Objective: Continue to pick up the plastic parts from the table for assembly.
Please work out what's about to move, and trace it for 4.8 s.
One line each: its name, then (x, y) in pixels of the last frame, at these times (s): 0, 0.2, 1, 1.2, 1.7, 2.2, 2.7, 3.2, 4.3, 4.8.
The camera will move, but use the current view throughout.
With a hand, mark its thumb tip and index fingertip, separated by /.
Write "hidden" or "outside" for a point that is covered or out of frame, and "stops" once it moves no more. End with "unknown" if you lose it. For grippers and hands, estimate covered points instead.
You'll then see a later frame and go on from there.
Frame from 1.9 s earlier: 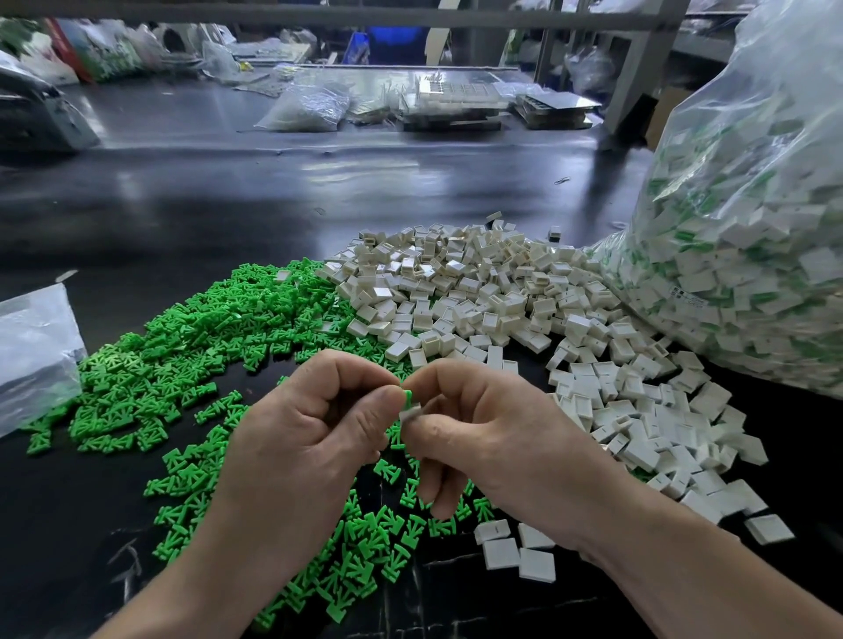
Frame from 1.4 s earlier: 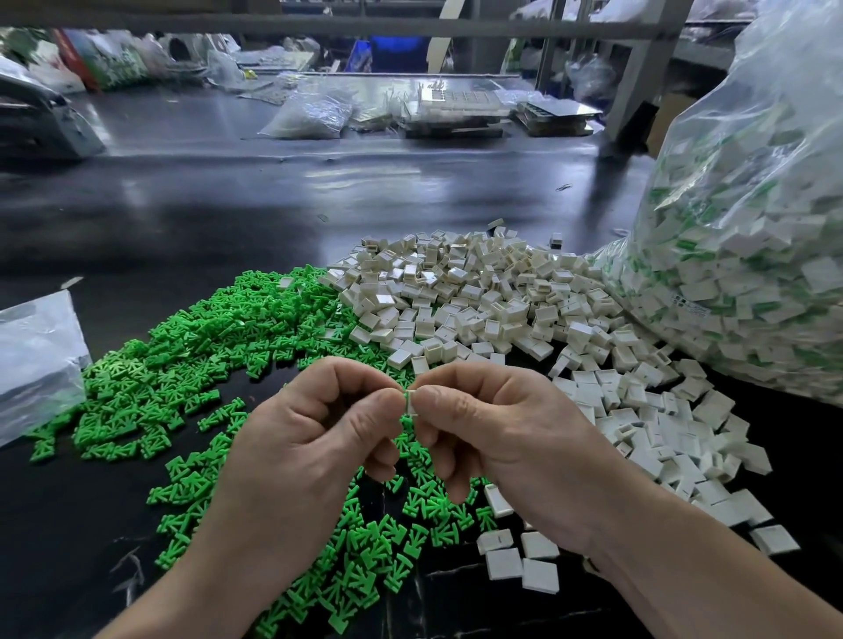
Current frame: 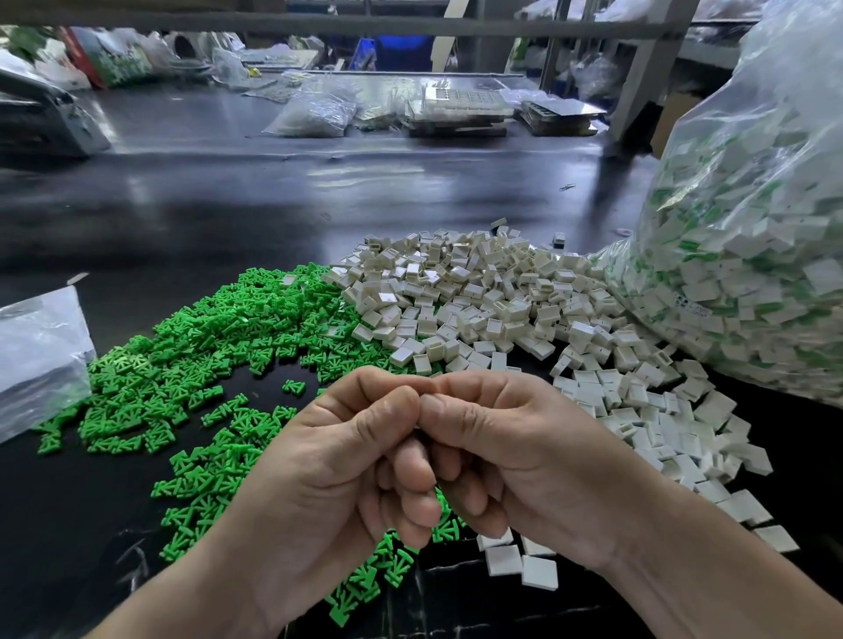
white plastic cap: hidden (409, 398) (450, 398) (526, 375) hidden hidden hidden (484, 446) (486, 442) (480, 450)
green plastic clip: hidden hidden (433, 393) (518, 363) hidden hidden hidden (477, 443) (479, 438) (474, 448)
white plastic cap: hidden hidden hidden (480, 404) (480, 404) (475, 406) (475, 412) (424, 397) (427, 392) (416, 392)
green plastic clip: hidden hidden hidden hidden hidden hidden (392, 405) (409, 402) (403, 393) (400, 398)
left hand: (423, 423)/(431, 399) (407, 396)/(435, 376) (404, 412)/(399, 397) (383, 411)/(372, 372) (395, 432)/(376, 427) (389, 408)/(386, 400) (399, 424)/(405, 396) (422, 414)/(407, 396) (418, 416)/(404, 395) (395, 411)/(401, 404)
right hand: (409, 404)/(411, 448) (410, 390)/(437, 442) (441, 396)/(430, 399) (516, 330)/(498, 320) (468, 400)/(472, 390) (462, 395)/(478, 394) (479, 398)/(479, 409) (429, 408)/(404, 407) (431, 381)/(429, 412) (420, 385)/(410, 413)

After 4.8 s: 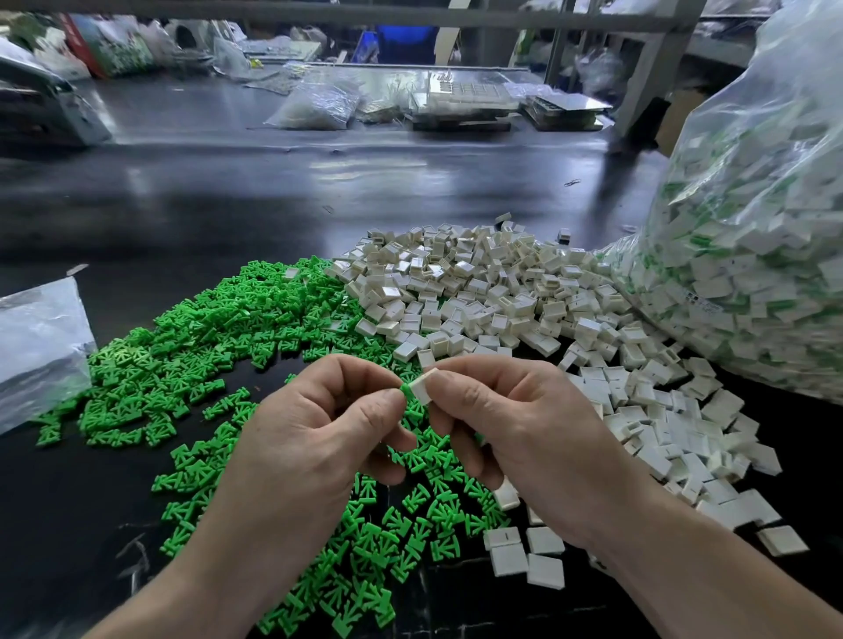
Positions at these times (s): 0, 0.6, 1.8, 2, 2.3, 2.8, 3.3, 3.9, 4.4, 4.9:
green plastic clip: (480, 444) (474, 455) (479, 458) (477, 459) (470, 452) (540, 379) hidden hidden hidden hidden
white plastic cap: (424, 386) (423, 400) hidden hidden (426, 382) (537, 359) hidden hidden hidden hidden
green plastic clip: (406, 393) (413, 401) hidden hidden (412, 384) (526, 362) hidden hidden hidden hidden
white plastic cap: hidden hidden hidden hidden hidden hidden (514, 428) (465, 383) (444, 388) (441, 397)
left hand: (400, 406)/(406, 399) (415, 397)/(444, 372) (424, 398)/(439, 367) (425, 400)/(437, 372) (416, 389)/(443, 361) (388, 407)/(385, 385) (400, 453)/(390, 425) (386, 391)/(386, 409) (420, 420)/(409, 374) (413, 410)/(409, 377)
right hand: (426, 380)/(415, 407) (425, 403)/(401, 422) (420, 387)/(443, 443) (415, 384)/(437, 441) (423, 384)/(445, 435) (505, 322)/(501, 326) (480, 430)/(478, 412) (467, 364)/(474, 408) (439, 414)/(426, 378) (430, 427)/(410, 388)

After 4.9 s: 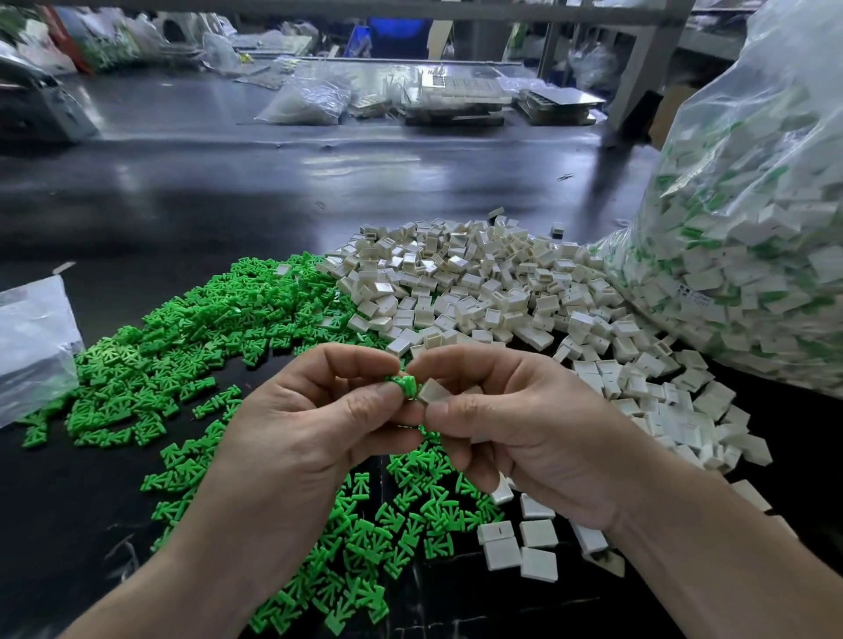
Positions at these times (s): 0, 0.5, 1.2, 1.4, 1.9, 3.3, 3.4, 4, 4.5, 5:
white plastic cap: (433, 393) (452, 372) (424, 380) (415, 393) (416, 386) hidden hidden hidden hidden hidden
left hand: (405, 405)/(401, 373) (407, 406)/(391, 358) (401, 401)/(403, 378) (401, 404)/(402, 379) (402, 385)/(400, 376) (423, 396)/(442, 371) (415, 384)/(443, 364) (372, 398)/(375, 375) (393, 431)/(382, 424) (390, 412)/(387, 409)
right hand: (422, 422)/(402, 384) (429, 397)/(409, 386) (419, 384)/(418, 391) (416, 385)/(411, 400) (421, 383)/(419, 405) (417, 390)/(396, 418) (418, 383)/(424, 427) (527, 294)/(530, 302) (479, 391)/(480, 384) (497, 383)/(509, 390)

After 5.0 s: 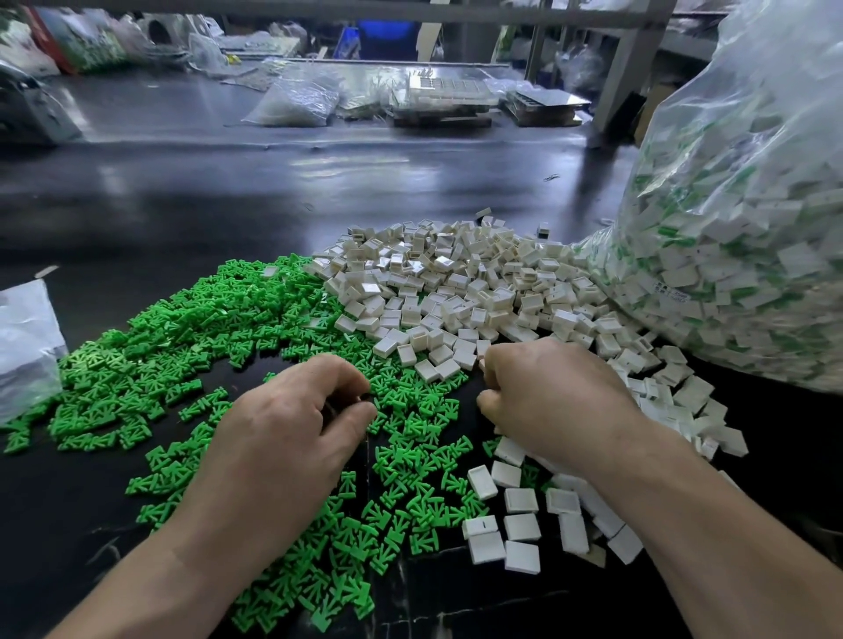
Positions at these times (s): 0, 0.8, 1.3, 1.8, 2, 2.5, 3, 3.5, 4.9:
white plastic cap: (482, 365) (401, 381) (394, 379) (393, 385) (396, 393) (399, 388) (402, 383) (406, 377) hidden
left hand: (375, 410)/(371, 406) (370, 381)/(371, 366) (366, 381)/(368, 372) (373, 368)/(424, 360) (382, 377)/(422, 371) (398, 393)/(418, 369) (396, 395)/(411, 371) (368, 373)/(381, 357) (396, 432)/(392, 397)
right hand: (482, 380)/(493, 386) (408, 393)/(394, 392) (400, 379)/(396, 398) (404, 382)/(404, 413) (403, 394)/(379, 414) (398, 385)/(378, 413) (393, 386)/(374, 414) (406, 381)/(415, 413) (393, 363)/(420, 363)

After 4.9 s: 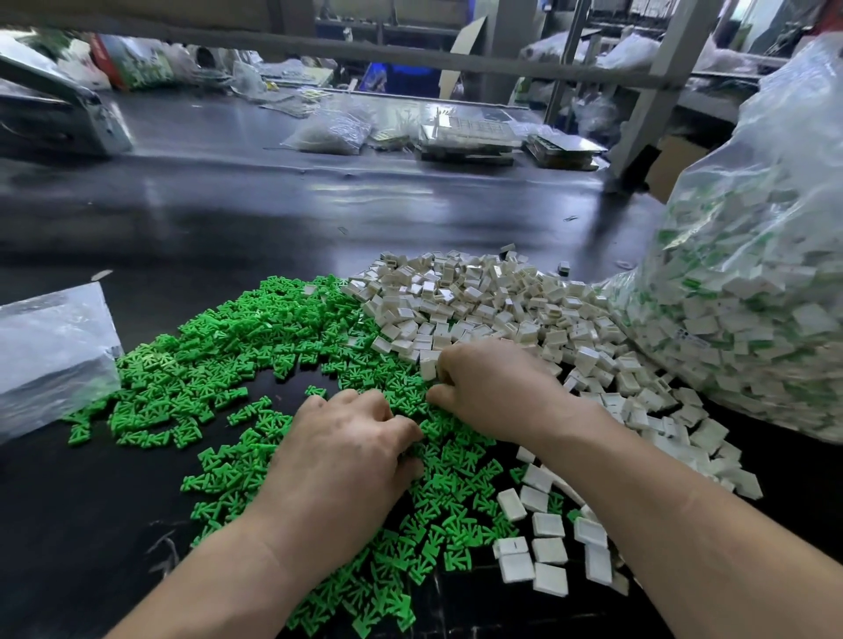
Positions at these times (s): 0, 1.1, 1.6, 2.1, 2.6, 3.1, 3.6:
white plastic cap: hidden hidden (476, 383) (437, 408) (444, 395) (431, 401) (430, 405)
left hand: (433, 451)/(427, 418) (434, 436)/(423, 439) (423, 398)/(426, 389) (411, 388)/(418, 392) (426, 390)/(418, 393) (412, 390)/(421, 402) (423, 403)/(426, 419)
right hand: (425, 385)/(450, 387) (444, 373)/(457, 376) (446, 358)/(477, 368) (431, 394)/(438, 406) (455, 398)/(440, 384) (429, 405)/(432, 414) (432, 398)/(441, 435)

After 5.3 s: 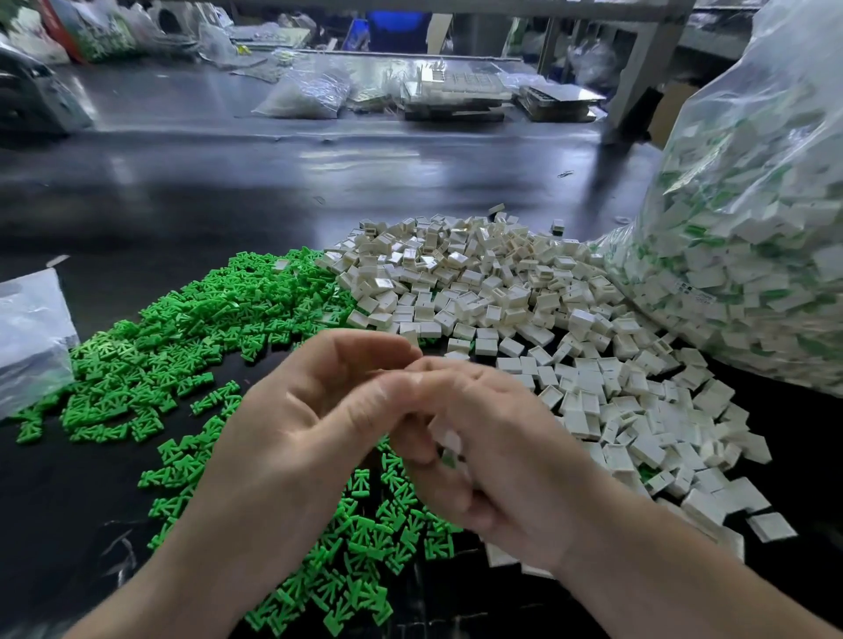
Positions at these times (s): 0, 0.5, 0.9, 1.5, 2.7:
white plastic cap: hidden hidden (469, 390) hidden (416, 376)
green plastic clip: hidden hidden hidden (396, 418) (395, 372)
left hand: (416, 387)/(427, 368) (394, 378)/(400, 363) (407, 443)/(374, 427) (400, 416)/(383, 426) (417, 391)/(394, 370)
right hand: (388, 391)/(396, 424) (482, 327)/(464, 344) (467, 384)/(468, 389) (471, 352)/(487, 373) (414, 384)/(414, 384)

